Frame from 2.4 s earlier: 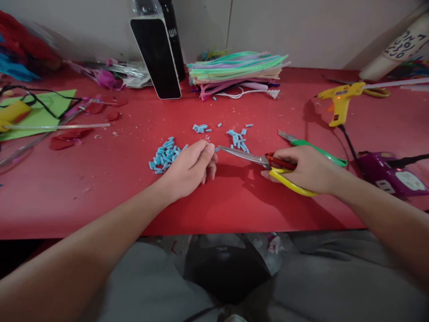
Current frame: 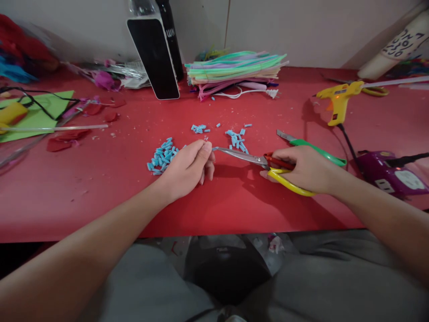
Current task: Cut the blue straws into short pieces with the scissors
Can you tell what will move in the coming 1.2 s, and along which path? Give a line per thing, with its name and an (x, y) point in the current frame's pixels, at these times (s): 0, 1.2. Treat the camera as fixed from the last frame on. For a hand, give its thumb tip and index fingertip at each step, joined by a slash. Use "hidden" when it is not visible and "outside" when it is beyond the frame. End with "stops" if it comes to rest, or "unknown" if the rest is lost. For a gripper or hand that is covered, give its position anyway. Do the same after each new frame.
short blue straw piece: (214, 148) (193, 117)
left hand: (212, 145)/(211, 164) (190, 121)/(187, 136)

